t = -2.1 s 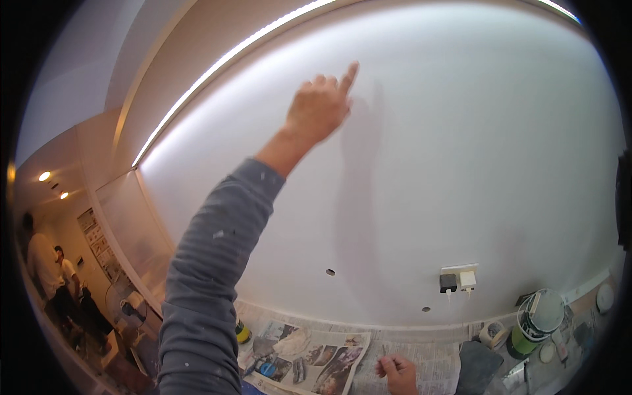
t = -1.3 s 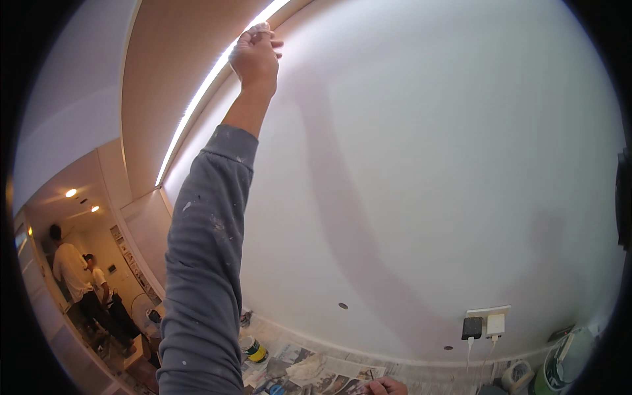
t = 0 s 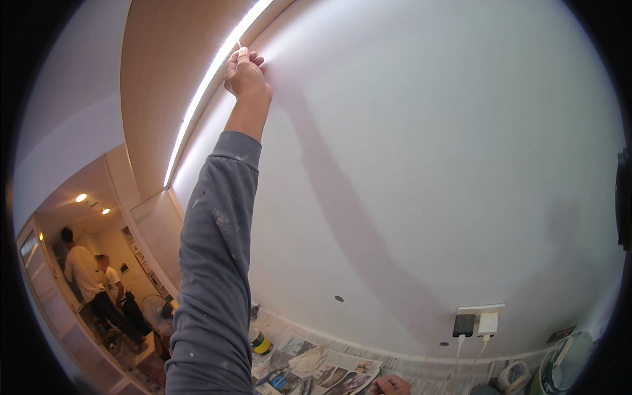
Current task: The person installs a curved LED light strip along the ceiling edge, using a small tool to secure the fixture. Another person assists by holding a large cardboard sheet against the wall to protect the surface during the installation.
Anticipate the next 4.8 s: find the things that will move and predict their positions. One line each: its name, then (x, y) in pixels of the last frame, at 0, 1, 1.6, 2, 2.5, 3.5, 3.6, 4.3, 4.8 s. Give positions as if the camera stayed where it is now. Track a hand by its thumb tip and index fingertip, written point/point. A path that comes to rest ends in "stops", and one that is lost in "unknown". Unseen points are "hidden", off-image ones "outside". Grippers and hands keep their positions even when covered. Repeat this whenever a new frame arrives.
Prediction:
small thin metal blade: (379, 373) (370, 388) (370, 391) (366, 390) (367, 387) (374, 389) (375, 389) (374, 390) (386, 389)
thin strip of masking tape: (239, 44) (215, 96) hidden hidden hidden hidden hidden hidden hidden
left hand: (243, 51)/(247, 50) (220, 126)/(219, 127) (208, 155)/(209, 156) (206, 140)/(208, 139) (214, 86)/(206, 81) (202, 80)/(206, 81) (203, 78)/(208, 80) (208, 79)/(211, 79) (203, 79)/(208, 80)

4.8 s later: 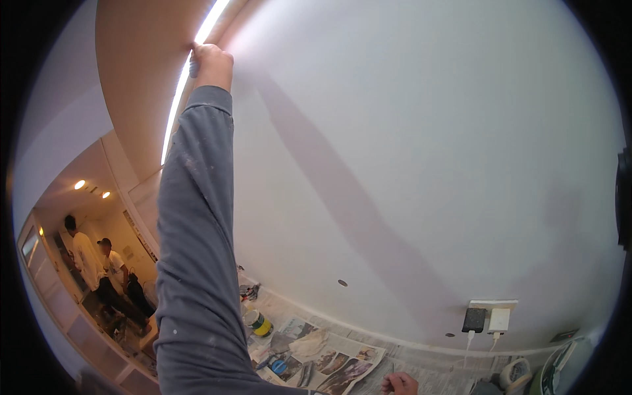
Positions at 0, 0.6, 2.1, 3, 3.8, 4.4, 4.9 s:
small thin metal blade: (388, 381) (379, 380) (340, 391) (235, 17) (224, 18) stops
left hand: (197, 48)/(202, 49) (198, 52)/(206, 49) (291, 304)/(304, 293) (262, 157)/(251, 148) (262, 156)/(258, 151) stops
right hand: (393, 375)/(385, 381) (384, 376)/(378, 385) outside (236, 21)/(244, 12) (226, 21)/(234, 15) stops

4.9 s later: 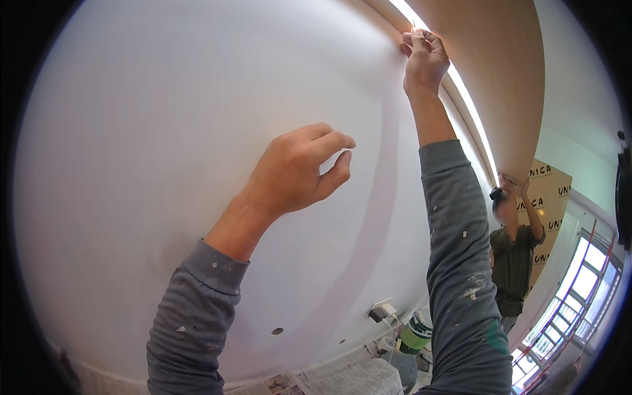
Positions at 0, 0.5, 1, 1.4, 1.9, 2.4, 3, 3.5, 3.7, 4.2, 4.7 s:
right hand: (416, 31)/(413, 32) (416, 29)/(412, 30) (417, 30)/(413, 30) (420, 29)/(418, 30) (417, 27)/(413, 28) (415, 27)/(412, 29) (417, 26)/(415, 26) (419, 26)/(419, 25) (423, 26)/(423, 24) (423, 26)/(425, 25) (415, 24)/(416, 25)

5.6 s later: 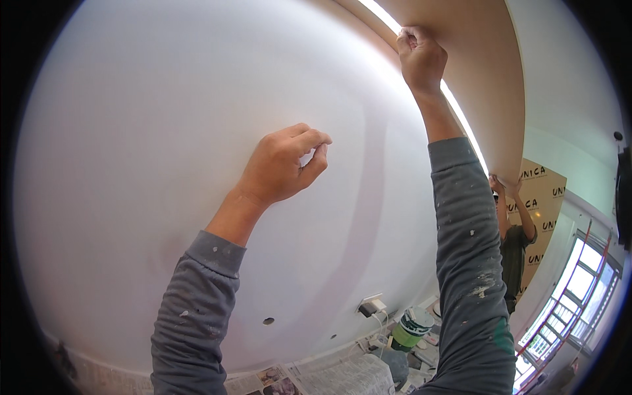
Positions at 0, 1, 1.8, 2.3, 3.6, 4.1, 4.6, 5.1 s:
small thin metal blade: (400, 34) (396, 31) (385, 30) (381, 22) (381, 61) stops
left hand: (319, 147)/(325, 145) (319, 146)/(325, 144) (319, 146)/(325, 143) (317, 147)/(324, 143) (364, 7)/(356, 5) (359, 4)/outside (357, 5)/(349, 0) outside
right hand: (400, 32)/(402, 31) (396, 32)/(400, 31) (393, 35)/(396, 34) (388, 27)/(392, 29) (383, 73)/(378, 72) stops

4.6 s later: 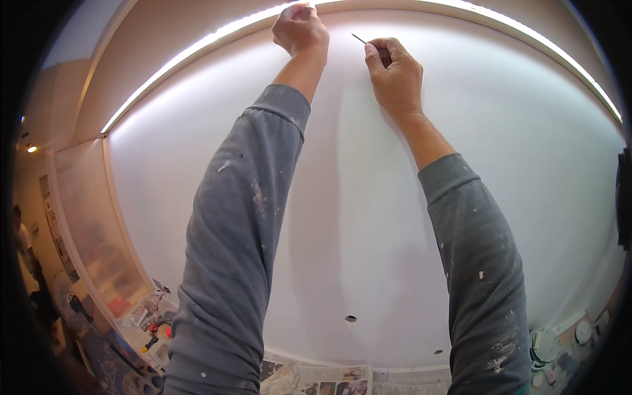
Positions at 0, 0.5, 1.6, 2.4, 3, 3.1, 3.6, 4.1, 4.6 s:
small thin metal blade: (359, 39) (363, 41) (365, 44) (360, 99) (359, 81) (359, 80) (359, 71) (359, 65) (362, 57)
thin strip of masking tape: hidden (277, 21) (229, 60) hidden hidden hidden hidden hidden hidden
left hand: (310, 7)/(304, 9) (274, 33)/(275, 37) (209, 103)/(209, 106) (263, 88)/(255, 90) (256, 63)/(250, 64) (257, 63)/(253, 64) (249, 56)/(246, 57) (246, 54)/(240, 56) (242, 43)/(243, 48)
right hand: (370, 48)/(371, 49) (372, 50)/(373, 50) (372, 50)/(372, 52) (363, 105)/(364, 104) (364, 89)/(364, 87) (364, 88)/(364, 87) (364, 78)/(363, 78) (364, 72)/(363, 71) (370, 65)/(370, 65)

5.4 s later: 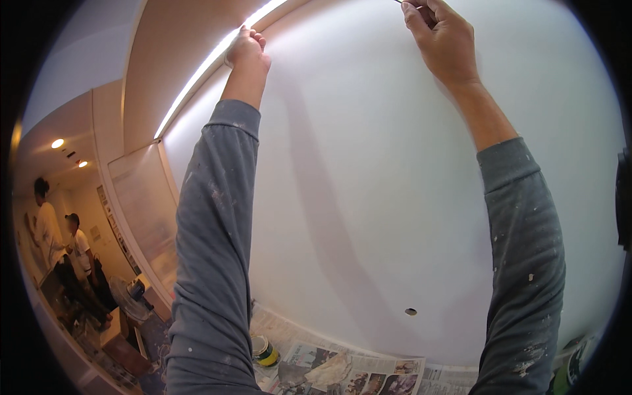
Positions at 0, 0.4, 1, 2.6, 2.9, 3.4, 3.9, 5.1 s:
small thin metal blade: (400, 2) (397, 0) hidden hidden hidden (311, 360) outside outside
left hand: (245, 27)/(248, 29) (247, 23)/(250, 28) (244, 25)/(245, 29) (281, 315)/(294, 321) (277, 323)/(294, 329) (297, 325)/(310, 328) (334, 371)/(347, 368) (328, 356)/(339, 355)
right hand: (412, 6)/(414, 9) (411, 5)/(414, 9) (412, 0)/(414, 3) (412, 225)/(412, 208) (304, 338)/(308, 333) (311, 369)/(320, 367) outside outside

